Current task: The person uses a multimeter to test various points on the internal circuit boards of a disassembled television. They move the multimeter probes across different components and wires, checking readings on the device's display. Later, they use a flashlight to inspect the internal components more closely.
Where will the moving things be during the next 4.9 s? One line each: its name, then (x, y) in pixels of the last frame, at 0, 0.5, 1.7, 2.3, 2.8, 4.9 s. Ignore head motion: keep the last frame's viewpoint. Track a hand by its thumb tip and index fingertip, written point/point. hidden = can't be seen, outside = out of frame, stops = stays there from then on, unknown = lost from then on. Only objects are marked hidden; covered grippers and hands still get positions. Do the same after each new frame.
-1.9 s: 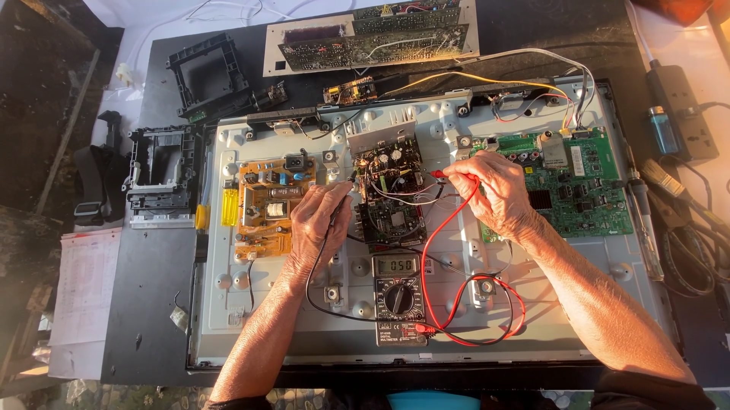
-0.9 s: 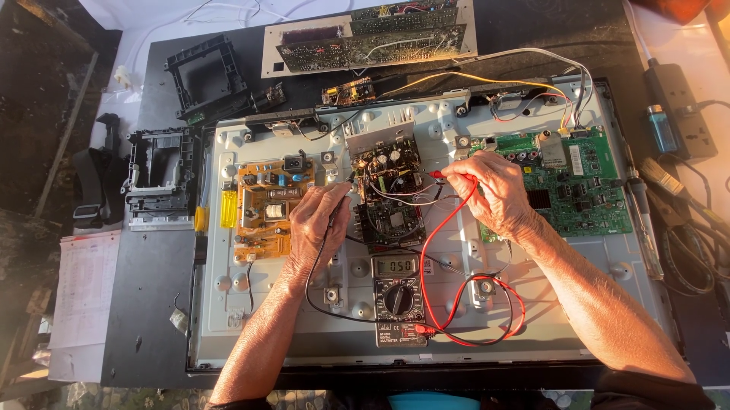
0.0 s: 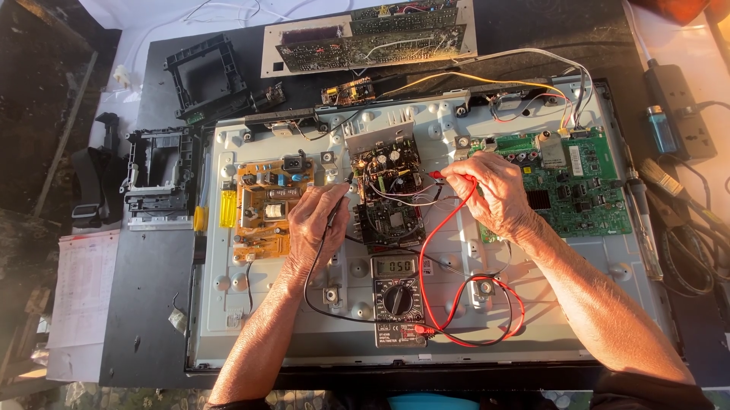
red multimeter probe: (453, 177) (452, 176) (451, 177) (453, 174) (485, 146) (513, 173)
black multimeter probe: (339, 202) (338, 201) (339, 202) (339, 202) (349, 229) (497, 168)
left hand: (344, 196)/(349, 188) (344, 196)/(349, 188) (343, 196)/(349, 189) (345, 197)/(350, 191) (362, 215)/(369, 206) unknown
right hand: (446, 173)/(446, 174) (446, 172)/(445, 174) (445, 172)/(444, 175) (450, 170)/(450, 173) (507, 157)/(490, 148) (500, 173)/(497, 157)

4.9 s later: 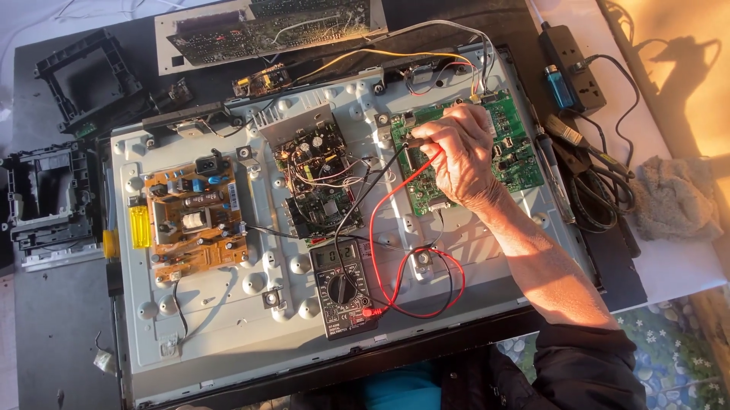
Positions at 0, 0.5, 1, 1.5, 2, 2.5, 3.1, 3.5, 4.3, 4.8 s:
red multimeter probe: (431, 146) (433, 153) (431, 167) (417, 195) (415, 180) (414, 178) (412, 157) (386, 161) (378, 157) (386, 151)
black multimeter probe: (415, 143) (418, 150) (415, 170) (383, 213) (369, 206) (366, 237) (359, 250) (309, 237) (316, 242) (329, 254)
right hand: (418, 148)/(415, 132) (418, 155)/(414, 137) (415, 169)/(406, 152) (386, 213)/(384, 196) (388, 209)/(378, 180) (407, 194)/(387, 185) (379, 185)/(368, 177) (363, 178)/(349, 175) (357, 199)/(350, 190) (367, 196)/(351, 187)

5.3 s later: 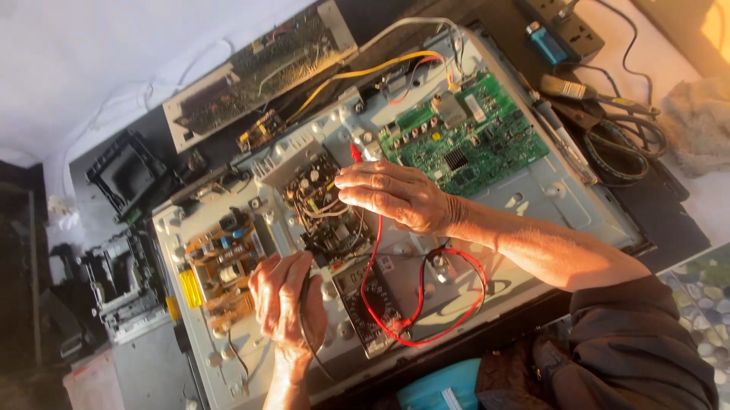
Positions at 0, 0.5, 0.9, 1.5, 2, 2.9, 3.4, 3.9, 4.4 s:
red multimeter probe: (360, 163) (483, 4) (380, 20) (382, 8) outside outside outside outside (442, 108)
black multimeter probe: (308, 277) (285, 256) (284, 247) (291, 245) (292, 246) (290, 242) (290, 245) stops
left hand: (312, 271)/(309, 258) (288, 257)/(284, 252) (294, 261)/(283, 246) (299, 252)/(294, 244) (297, 250)/(293, 243) (297, 249)/(293, 243) (295, 250)/(293, 243) (289, 254)/(285, 248) (289, 253)/(287, 251)
right hand: (363, 206)/(343, 195) (443, 119)/(504, 68) (391, 44)/(379, 41) (407, 44)/(378, 38) (534, 27)/outside outside/(429, 1) outside (519, 6)/(516, 12) (444, 103)/(446, 111)

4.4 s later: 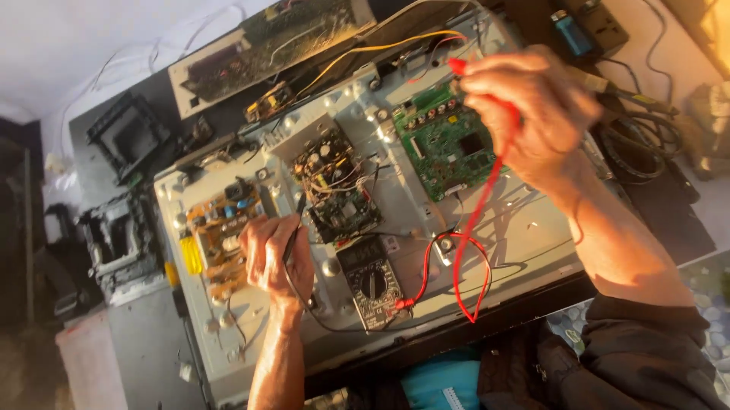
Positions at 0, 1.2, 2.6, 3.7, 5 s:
red multimeter probe: (474, 82) (405, 98) (494, 91) (444, 33) (475, 29)
right hand: (477, 76)/(479, 84) (399, 120)/(391, 115) (524, 176)/(492, 147) (466, 49)/(458, 63) (481, 28)/(478, 25)

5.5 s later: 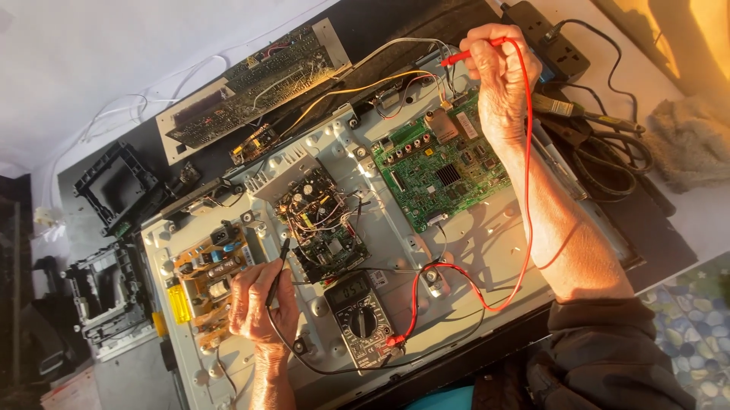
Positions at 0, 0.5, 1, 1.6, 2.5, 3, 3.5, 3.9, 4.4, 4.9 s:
red multimeter probe: (468, 54) (454, 78) (450, 80) (442, 82) (471, 65) (466, 73) (466, 69) (435, 91) (298, 150) (304, 154)
black multimeter probe: (282, 260) (284, 264) (286, 259) (284, 261) (284, 259) (248, 251) (223, 221) (225, 234) (227, 239) (232, 227)
left hand: (284, 269)/(281, 263) (284, 268)/(283, 264) (287, 268)/(284, 263) (285, 267)/(283, 263) (285, 263)/(283, 260) (246, 254)/(247, 248) (228, 218)/(228, 212) (208, 235)/(231, 227) (199, 233)/(234, 229) (211, 232)/(235, 220)
right hand: (477, 44)/(473, 39) (450, 55)/(448, 58) (444, 59)/(444, 62) (430, 82)/(435, 75) (474, 60)/(468, 60) (467, 63)/(465, 71) (475, 50)/(467, 59) (440, 78)/(433, 84) (298, 160)/(277, 151) (294, 162)/(308, 161)

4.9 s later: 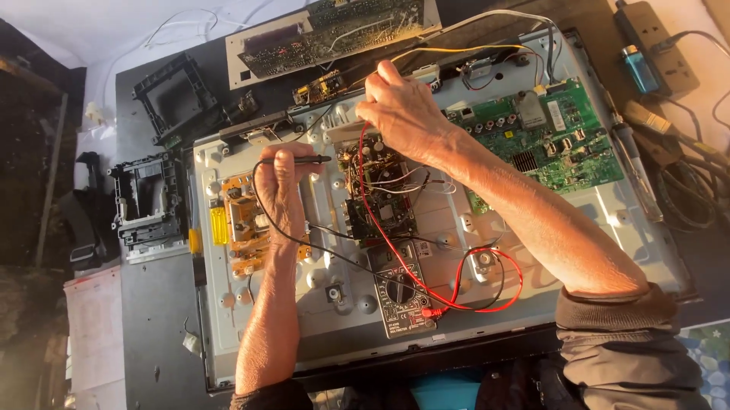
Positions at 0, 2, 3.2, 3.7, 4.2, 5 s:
red multimeter probe: (376, 108) (560, 20) (489, 59) (482, 63) stops
black multimeter probe: (301, 159) (268, 144) (265, 139) (270, 140) (258, 145) (257, 151)
left hand: (283, 157)/(304, 154) (264, 163)/(261, 142) (261, 149)/(253, 149) (265, 146)/(259, 143) (257, 150)/(256, 147) (256, 156)/(256, 151)
right hand: (364, 114)/(378, 117) outside/(551, 18) (485, 52)/(483, 54) (476, 58)/(475, 60) (473, 60)/(473, 62) (469, 62)/(469, 64)

